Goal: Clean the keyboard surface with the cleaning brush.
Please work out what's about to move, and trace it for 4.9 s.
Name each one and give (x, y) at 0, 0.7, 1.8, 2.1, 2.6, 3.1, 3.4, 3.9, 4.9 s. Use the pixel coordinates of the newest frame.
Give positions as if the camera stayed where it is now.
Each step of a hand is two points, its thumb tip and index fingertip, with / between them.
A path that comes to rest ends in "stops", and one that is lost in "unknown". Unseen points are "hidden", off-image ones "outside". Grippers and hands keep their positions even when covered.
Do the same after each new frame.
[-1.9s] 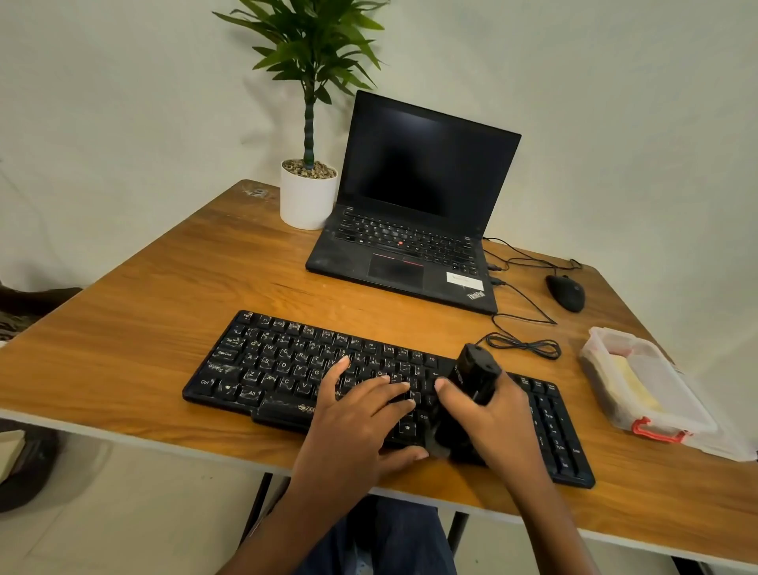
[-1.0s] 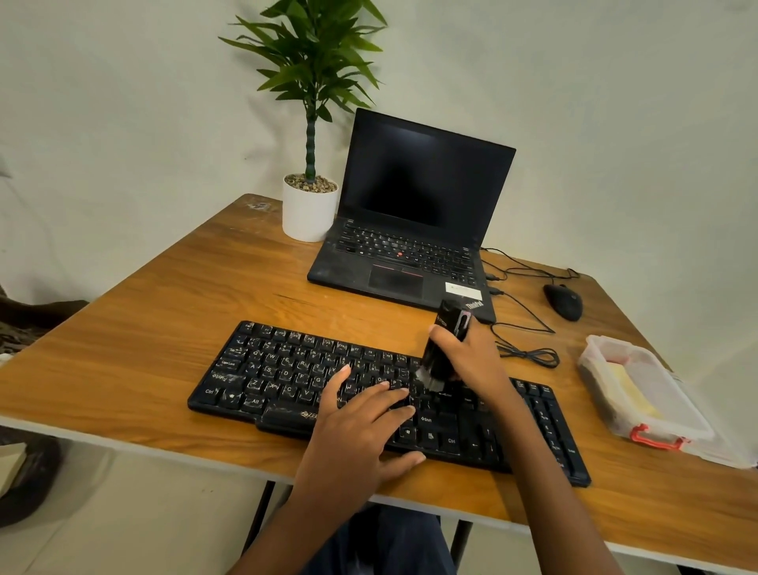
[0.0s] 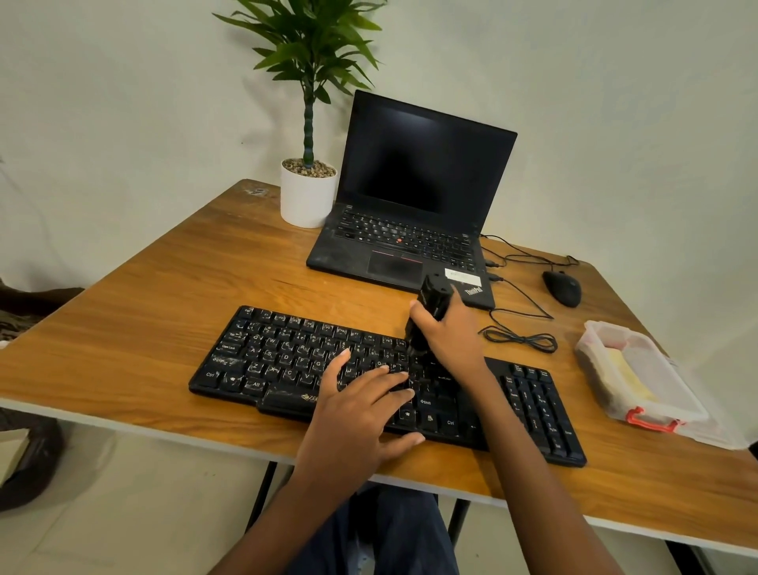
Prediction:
black cleaning brush: (428, 313) (459, 320) (450, 350) (441, 356) (440, 350) (433, 378) (445, 375) (440, 371) (431, 313)
left hand: (425, 433)/(410, 398) (425, 434)/(410, 398) (396, 425)/(371, 382) stops
right hand: (412, 299)/(425, 301) (441, 302)/(452, 301) (427, 336)/(439, 345) (415, 345)/(431, 350) (413, 337)/(433, 345) (401, 367)/(420, 375) (412, 365)/(428, 373) (412, 358)/(425, 370) (409, 301)/(420, 307)

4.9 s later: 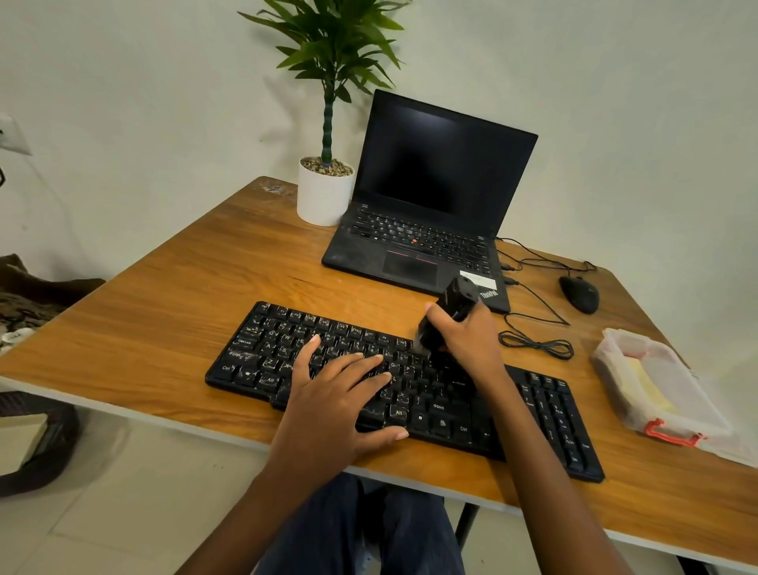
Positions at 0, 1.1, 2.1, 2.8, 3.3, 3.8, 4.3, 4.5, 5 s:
black cleaning brush: (447, 315) (451, 327) (447, 350) (441, 348) (451, 359) (445, 358) (440, 387) (441, 378) (441, 369)
right hand: (426, 302)/(436, 308) (436, 309)/(441, 322) (421, 335)/(434, 344) (420, 332)/(429, 339) (429, 343)/(438, 350) (423, 339)/(434, 353) (412, 370)/(423, 378) (418, 360)/(430, 372) (414, 353)/(429, 360)

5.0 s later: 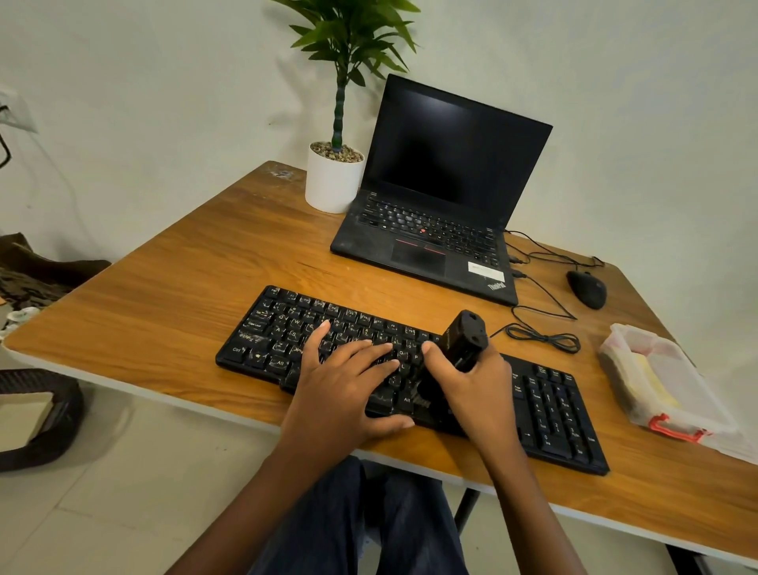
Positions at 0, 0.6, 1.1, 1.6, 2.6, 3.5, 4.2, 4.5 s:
black cleaning brush: (451, 358) (456, 356) (447, 333) (438, 295) (443, 318) (456, 305) (448, 344) (454, 341)
left hand: (415, 417)/(393, 368) (416, 416)/(393, 368) (418, 415)/(393, 369) (417, 416)/(393, 369) (418, 416)/(395, 370) (418, 417)/(393, 368) (386, 406)/(371, 349) (387, 408)/(369, 353)
right hand: (424, 341)/(439, 349) (432, 339)/(444, 350) (426, 316)/(436, 324) (418, 282)/(433, 287) (427, 298)/(435, 308) (435, 291)/(451, 292) (411, 359)/(426, 346) (421, 360)/(435, 341)

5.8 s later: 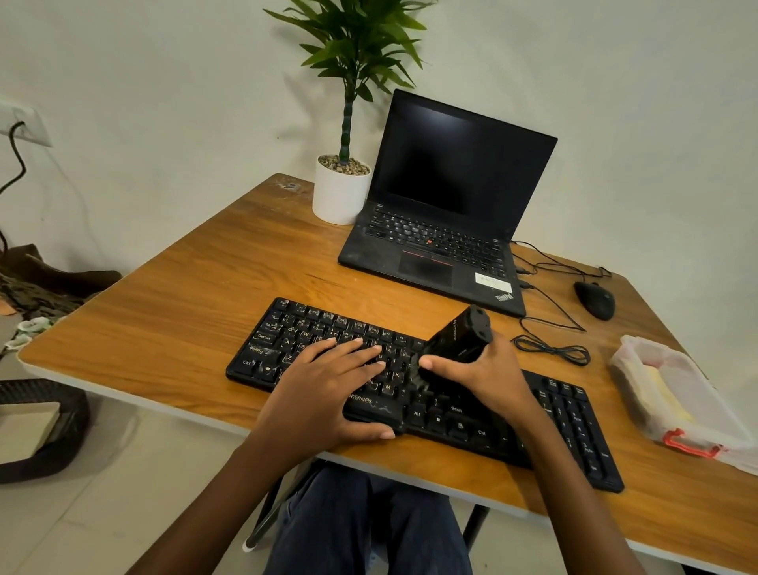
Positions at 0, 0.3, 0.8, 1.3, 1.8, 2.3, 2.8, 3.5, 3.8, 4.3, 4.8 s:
black cleaning brush: (451, 347) (451, 339) (448, 331) (435, 331) (439, 323) (437, 309) (425, 324) (419, 323) (422, 315) (421, 340) (426, 367)
right hand: (420, 367)/(435, 344) (422, 358)/(442, 333) (415, 345)/(437, 322) (415, 351)/(423, 339) (412, 333)/(427, 317) (405, 322)/(426, 304) (399, 333)/(413, 320) (388, 333)/(405, 318) (391, 328)/(406, 314) (389, 359)/(402, 344) (396, 387)/(402, 366)

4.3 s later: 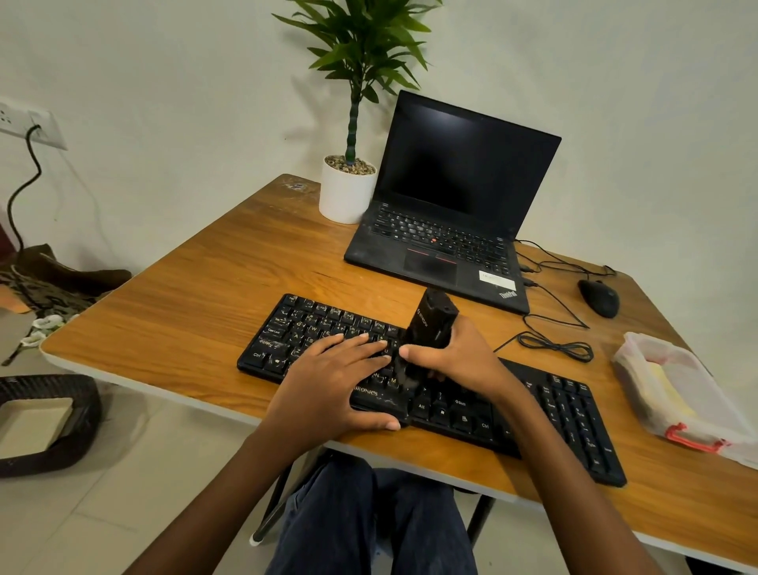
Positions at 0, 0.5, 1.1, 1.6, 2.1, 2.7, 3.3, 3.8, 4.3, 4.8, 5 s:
black cleaning brush: (425, 333) (430, 360) (418, 355) (434, 372) (338, 349) (355, 349) (342, 329) (374, 353) (432, 371) (332, 343) (417, 373)
left hand: (403, 415)/(385, 359) (404, 415)/(382, 355) (404, 416)/(383, 357) (369, 401)/(353, 333) (322, 399)/(299, 310) stops
right hand: (394, 352)/(407, 337) (401, 378)/(407, 358) (387, 376)/(394, 351) (404, 394)/(407, 357) (304, 377)/(315, 350) (321, 378)/(336, 352) (310, 358)/(318, 332) (347, 376)/(355, 355) (401, 394)/(407, 360) (302, 370)/(310, 338) (385, 399)/(392, 368)

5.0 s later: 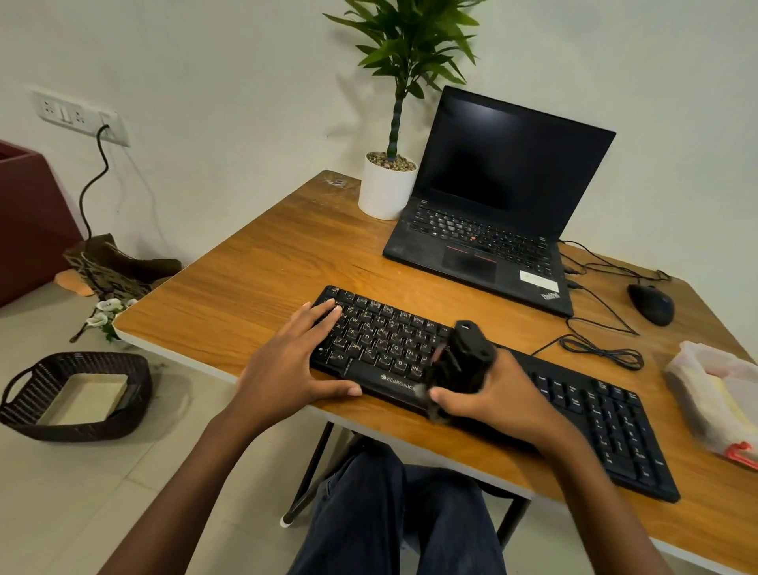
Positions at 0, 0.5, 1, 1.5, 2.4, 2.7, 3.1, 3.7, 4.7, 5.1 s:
black cleaning brush: (457, 369) (477, 361) (459, 345) (458, 347) (450, 299) (447, 299) (454, 305) (456, 312) (442, 312) (449, 332)
left hand: (364, 390)/(343, 299) (423, 402)/(405, 342) (396, 410)/(413, 382) (418, 401)/(414, 379) stops
right hand: (425, 392)/(432, 362) (442, 378)/(453, 360) (426, 367)/(439, 348) (425, 360)/(441, 347) (424, 298)/(441, 292) (422, 301)/(437, 292) (430, 303)/(443, 298) (431, 310)/(442, 303) (415, 315)/(432, 307) (418, 338)/(434, 330)

